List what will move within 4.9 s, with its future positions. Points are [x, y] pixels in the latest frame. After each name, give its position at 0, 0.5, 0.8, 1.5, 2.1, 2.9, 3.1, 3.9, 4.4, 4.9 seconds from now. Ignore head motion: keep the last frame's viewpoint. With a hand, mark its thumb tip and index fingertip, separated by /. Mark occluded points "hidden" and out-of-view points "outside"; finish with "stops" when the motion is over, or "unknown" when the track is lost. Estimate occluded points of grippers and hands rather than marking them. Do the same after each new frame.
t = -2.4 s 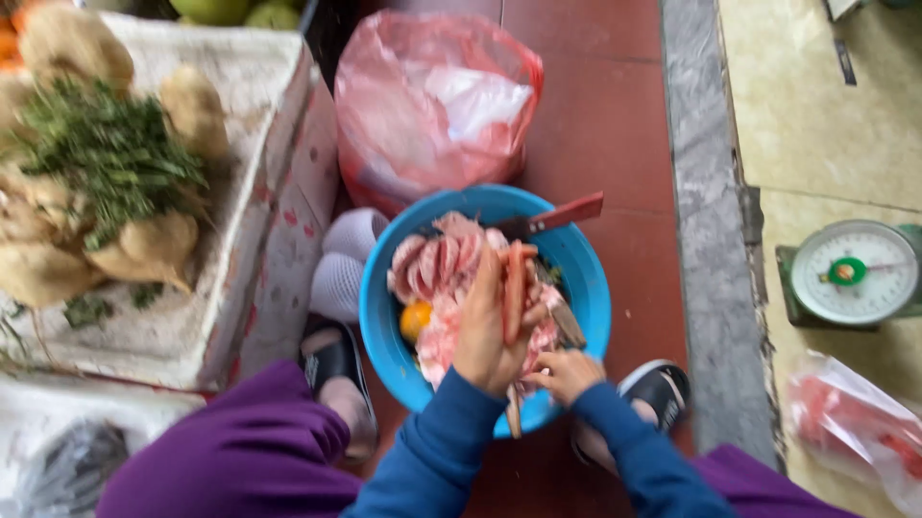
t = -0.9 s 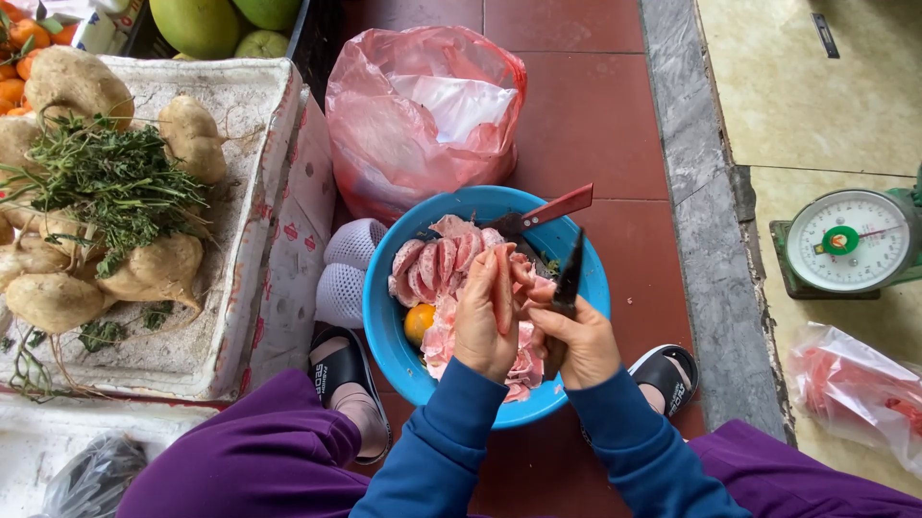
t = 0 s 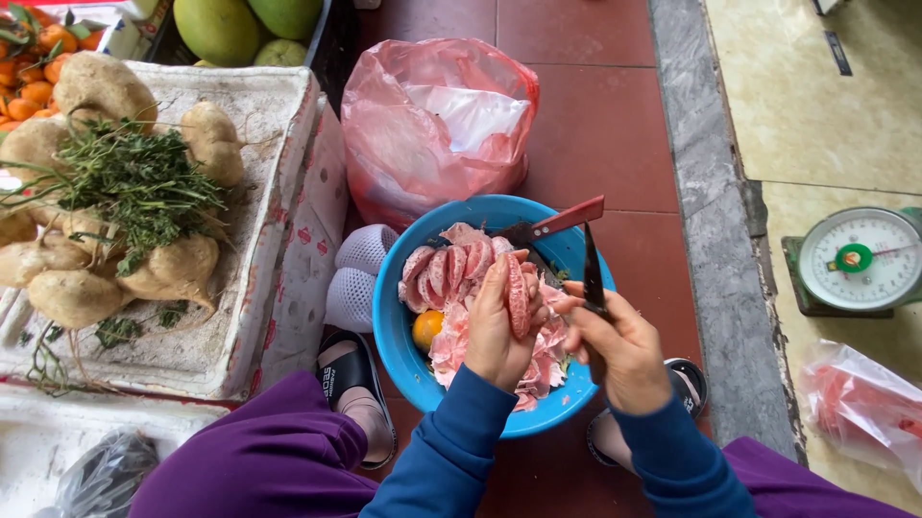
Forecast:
small knife with dark blade and wooden handle: [595, 299] [557, 370] [563, 365] [551, 346] [569, 329] [581, 368] [579, 369] [582, 370] [573, 351] [579, 337]
pink pomelo segment: [517, 295] [499, 287] [503, 286] [521, 289] [534, 306] [515, 300] [513, 299] [516, 301] [542, 310] [550, 315]
left hand: [498, 258]/[519, 254] [471, 254]/[503, 252] [470, 254]/[504, 252] [490, 267]/[521, 260] [516, 268]/[541, 262] [494, 260]/[528, 255] [494, 259]/[530, 243] [497, 260]/[528, 231] [522, 275]/[549, 246] [541, 287]/[558, 255]
right hand: [577, 311]/[569, 287] [557, 398]/[553, 341] [564, 395]/[562, 337] [543, 372]/[545, 314] [575, 355]/[562, 309] [584, 398]/[589, 306] [581, 397]/[580, 317] [577, 395]/[577, 326] [567, 377]/[573, 309] [581, 363]/[567, 310]

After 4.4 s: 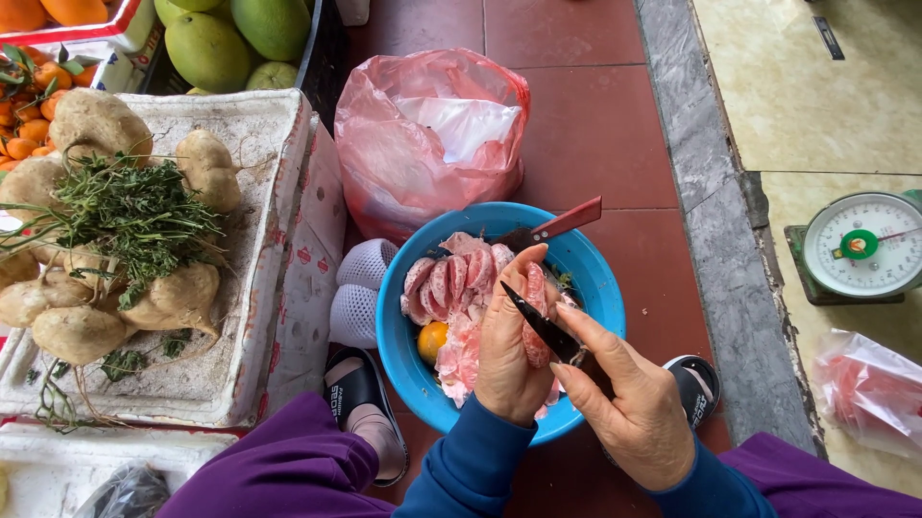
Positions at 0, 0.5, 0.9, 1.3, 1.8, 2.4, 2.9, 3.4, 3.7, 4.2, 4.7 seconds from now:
small knife with dark blade and wooden handle: [571, 351] [576, 336] [593, 343] [585, 346] [580, 345] [578, 333] [602, 334] [632, 331] [563, 356] [517, 373] [517, 373]
pink pomelo segment: [536, 312] [545, 317] [544, 323] [536, 319] [537, 321] [545, 326] [542, 329] [514, 316] [505, 301] [504, 299] [564, 301]
left hand: [514, 278]/[541, 248] [533, 289]/[550, 256] [533, 284]/[562, 265] [529, 286]/[550, 258] [532, 289]/[545, 259] [541, 295]/[554, 267] [539, 291]/[557, 278] [508, 277]/[524, 261] [487, 264]/[502, 243] [482, 263]/[495, 247] [559, 278]/[568, 263]
right hand: [564, 378]/[567, 309] [577, 364]/[561, 311] [613, 340]/[578, 308] [594, 371]/[575, 302] [581, 375]/[568, 302] [582, 364]/[568, 307] [632, 338]/[593, 298] [665, 331]/[619, 287] [556, 357]/[561, 337] [596, 320]/[587, 299] [567, 316]/[572, 283]

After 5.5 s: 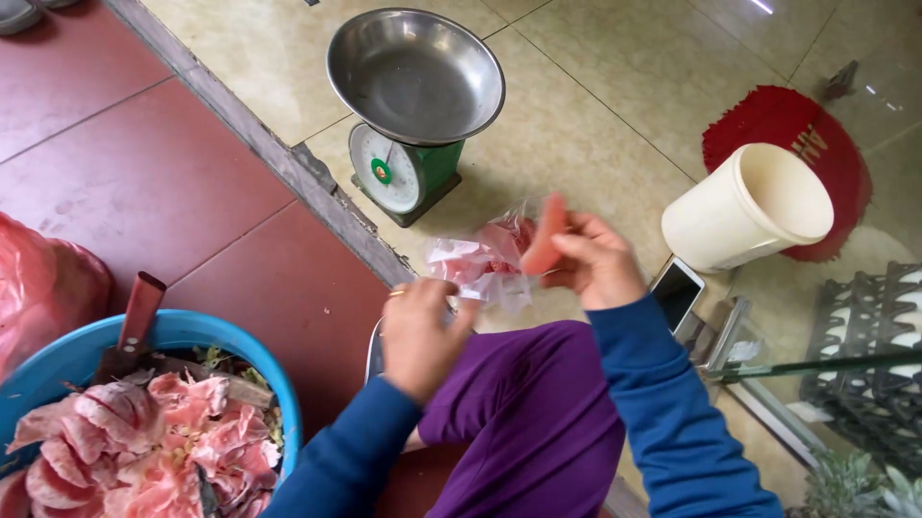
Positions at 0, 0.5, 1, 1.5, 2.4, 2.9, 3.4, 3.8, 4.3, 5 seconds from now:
small knife with dark blade and wooden handle: [207, 502] [207, 502] [207, 502] [207, 502] [207, 502] [207, 502] [207, 502] outside [247, 494] outside
pink pomelo segment: [546, 237] [557, 218] [530, 234] [498, 242] hidden hidden hidden hidden hidden hidden
pink pomelo segment: hidden hidden hidden hidden hidden hidden hidden [164, 378] [104, 412] outside
clear plastic bag of peeled pomelo: [487, 259] [501, 246] [512, 239] [509, 242] [521, 252] [520, 259] [519, 268] stops
left hand: [469, 308]/[451, 297] [501, 286]/[495, 283] [508, 276]/[509, 271] [492, 275]/[498, 271] [486, 332]/[483, 305] [264, 401]/[252, 384] [170, 399]/[142, 390] [181, 392]/[127, 377] [97, 414]/[90, 410] outside
right hand: [553, 237]/[555, 218] [563, 216]/[576, 205] [536, 236]/[549, 220] [502, 252]/[501, 240] [547, 244]/[549, 235] unknown

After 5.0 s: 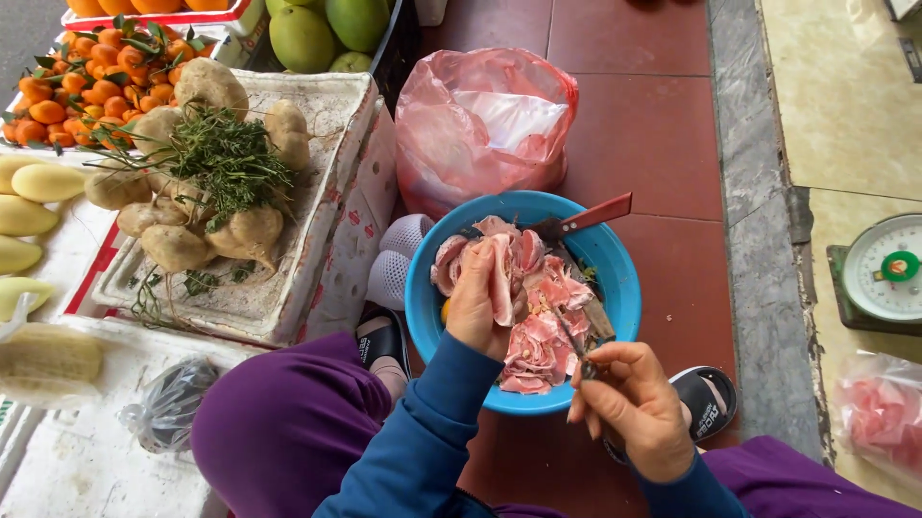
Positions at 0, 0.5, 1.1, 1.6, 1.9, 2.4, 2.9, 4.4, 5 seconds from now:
small knife with dark blade and wooden handle: [586, 364] [540, 371] [536, 339] [540, 330] [578, 326] [623, 291] [584, 328] [553, 350] [542, 360]
pink pomelo segment: [500, 278] [491, 278] [519, 291] [530, 302] [532, 305] [537, 313] [535, 314] [519, 275] [511, 274]
left hand: [479, 249]/[494, 248] [468, 254]/[483, 239] [498, 265]/[515, 251] [511, 271]/[533, 262] [522, 268]/[549, 269] [532, 276]/[553, 292] [530, 275]/[554, 288] [500, 270]/[507, 225] [491, 255]/[503, 229]
right hand: [595, 390]/[595, 353] [545, 394]/[549, 342] [536, 367]/[541, 317] [547, 355]/[536, 304] [598, 336]/[582, 289] [639, 304]/[630, 254] [588, 332]/[578, 264] [570, 361]/[553, 307] [547, 380]/[546, 324]

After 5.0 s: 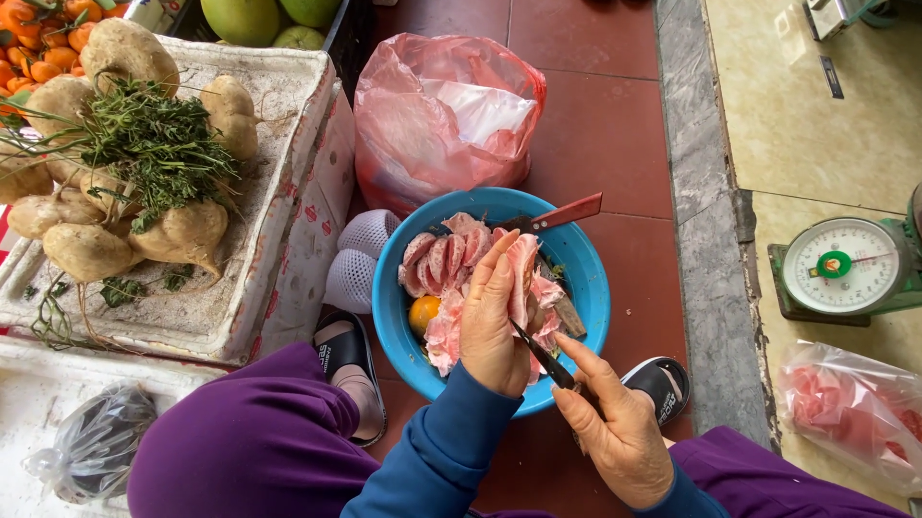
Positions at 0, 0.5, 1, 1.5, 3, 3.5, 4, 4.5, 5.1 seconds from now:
small knife with dark blade and wooden handle: [563, 378] [553, 353] [560, 348] [570, 342] hidden hidden hidden hidden hidden
pink pomelo segment: [521, 283] [536, 290] [546, 296] [547, 297] [532, 278] [528, 260] [528, 263] stops
left hand: [502, 264]/[512, 235] [517, 274]/[529, 249] [527, 279]/[541, 257] [532, 279]/[548, 257] [502, 259]/[521, 240] [546, 275]/[513, 234] stops
right hand: [560, 397]/[558, 338] [546, 376]/[554, 318] [552, 372]/[559, 312] [573, 367]/[561, 318] [550, 290]/[545, 291] [556, 303]/[552, 298] [564, 300]/[561, 298] [551, 302]/[552, 298] [572, 306]/[566, 304]

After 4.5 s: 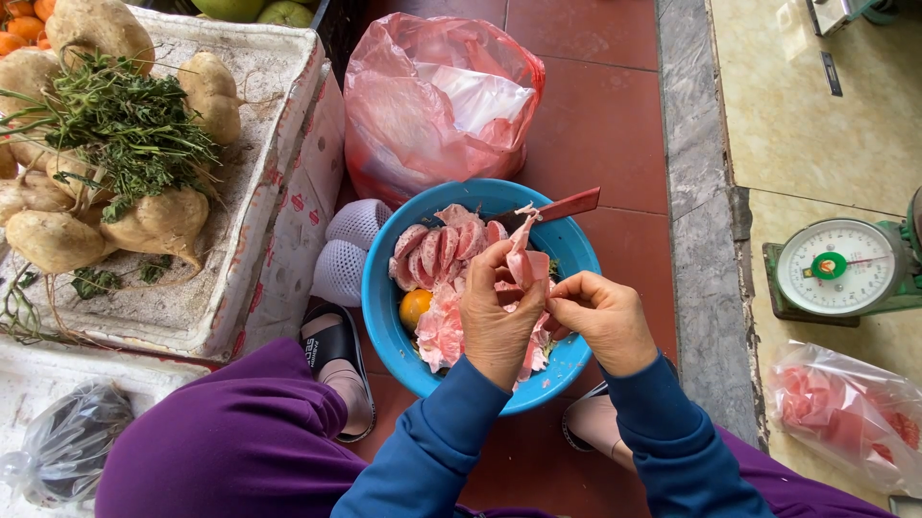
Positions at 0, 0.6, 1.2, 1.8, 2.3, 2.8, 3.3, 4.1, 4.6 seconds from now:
pink pomelo segment: [529, 266] [529, 270] [537, 286] [544, 302] [540, 298] [538, 308] [494, 280] [552, 286] [561, 284]
left hand: [549, 276]/[516, 239] [549, 278]/[516, 238] [543, 280]/[535, 263] [543, 265]/[540, 289] [544, 279]/[542, 300] [535, 275]/[540, 299] [504, 261]/[502, 245] [553, 290]/[542, 264] [561, 293]/[548, 266]
right hand: [549, 305]/[550, 300] [571, 309]/[565, 307] [559, 297]/[561, 292] [582, 264]/[589, 266] [640, 271]/[634, 183] [550, 286]/[551, 285] [536, 319]/[545, 318] [593, 270]/[597, 259] [602, 269]/[595, 264]

